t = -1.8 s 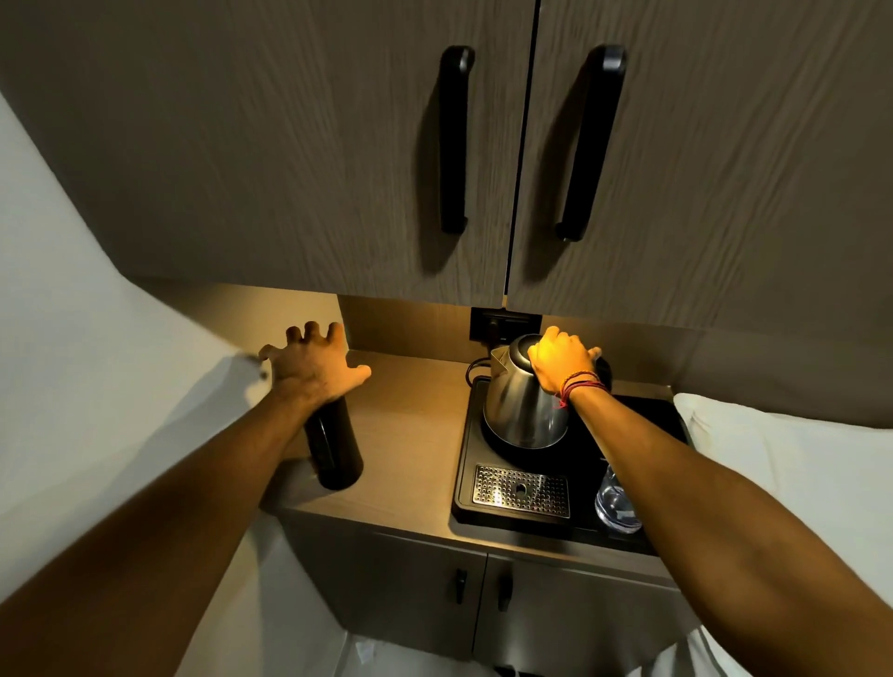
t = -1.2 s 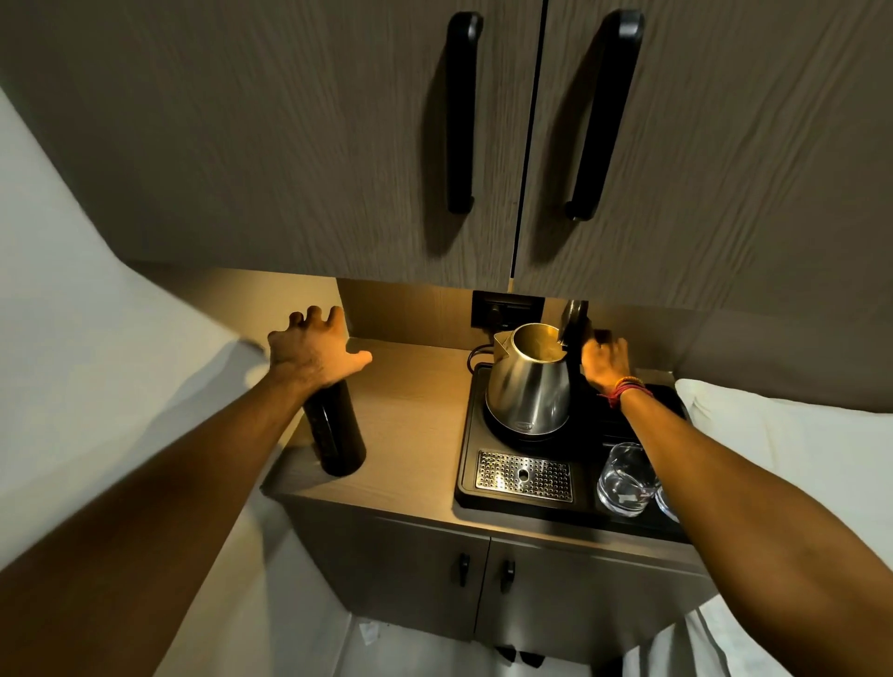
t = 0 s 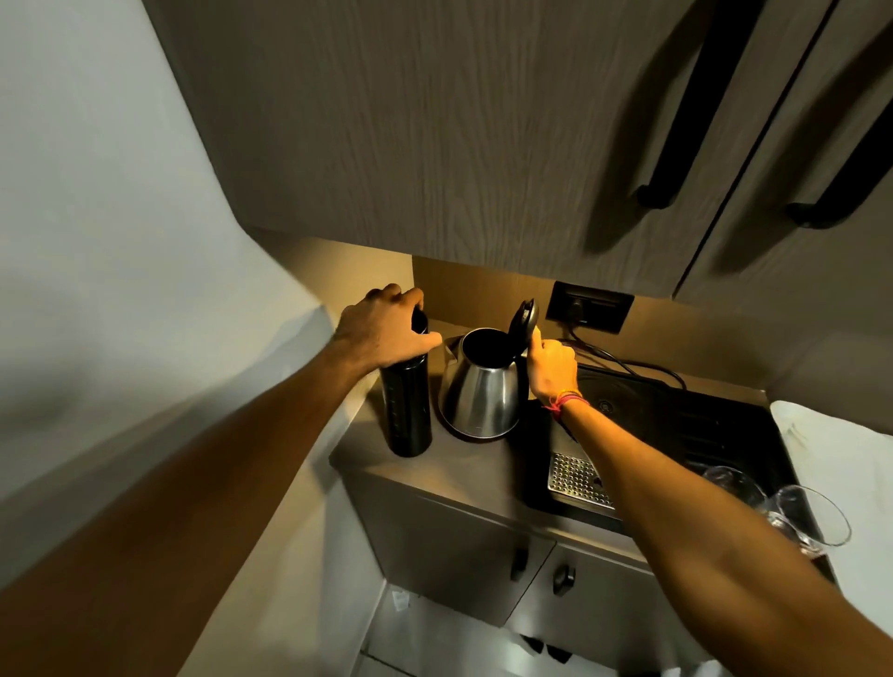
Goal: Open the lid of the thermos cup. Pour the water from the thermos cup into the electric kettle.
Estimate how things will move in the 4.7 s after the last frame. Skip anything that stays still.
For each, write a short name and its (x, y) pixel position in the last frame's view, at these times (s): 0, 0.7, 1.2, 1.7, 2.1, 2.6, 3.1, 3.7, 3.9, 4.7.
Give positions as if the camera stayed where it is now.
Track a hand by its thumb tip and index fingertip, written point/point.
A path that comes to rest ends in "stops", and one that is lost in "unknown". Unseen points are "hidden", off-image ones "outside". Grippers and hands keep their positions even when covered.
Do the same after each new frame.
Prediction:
black thermos cup: (406, 395) (406, 395) (406, 395) (406, 395) (410, 389) (412, 396) (411, 380) (394, 378) stops
round black thermos lid: (413, 321) (411, 321) (488, 450) (475, 467) stops
left hand: (434, 340)/(418, 308) (427, 342)/(400, 304) (493, 474)/(475, 427) (456, 450)/(418, 442) (446, 389)/(394, 351) (443, 395)/(416, 366) (454, 386)/(418, 351) (436, 392)/(407, 352) (433, 390)/(405, 349) (443, 386)/(412, 341)
right hand: (532, 347)/(534, 369) (512, 347)/(518, 332) (514, 352)/(520, 332) (511, 351)/(515, 326) (513, 351)/(515, 328) (511, 357)/(514, 325) stops

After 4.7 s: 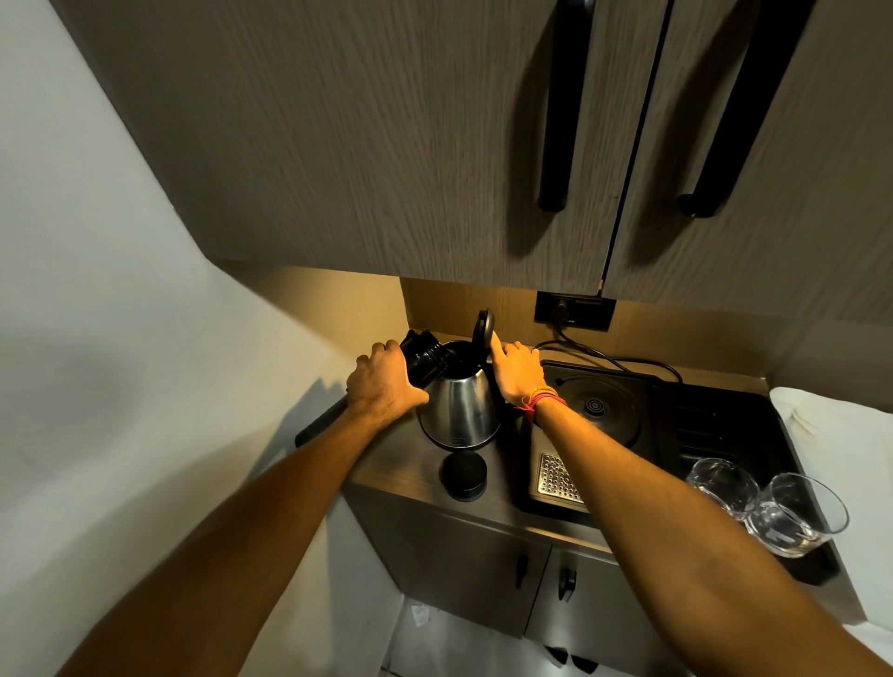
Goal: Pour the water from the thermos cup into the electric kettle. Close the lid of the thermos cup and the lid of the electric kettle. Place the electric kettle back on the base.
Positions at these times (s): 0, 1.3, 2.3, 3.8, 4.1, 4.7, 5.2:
stainless steel electric kettle: (460, 399) (445, 403) (455, 398) (500, 354) (571, 360) (607, 387) (616, 392)
round black thermos lid: (463, 475) (460, 474) (384, 318) (364, 345) stops
left hand: (424, 396)/(392, 355) (451, 473)/(422, 451) (409, 343)/(365, 303) (511, 368)/(489, 295) (589, 376)/(564, 308) (624, 400)/(597, 330) (631, 400)/(601, 310)
right hand: (489, 365)/(491, 330) (435, 367)/(441, 340) (466, 353)/(480, 326) (557, 325)/(552, 312) (638, 335)/(630, 326) (672, 359)/(666, 343) (674, 370)/(694, 326)

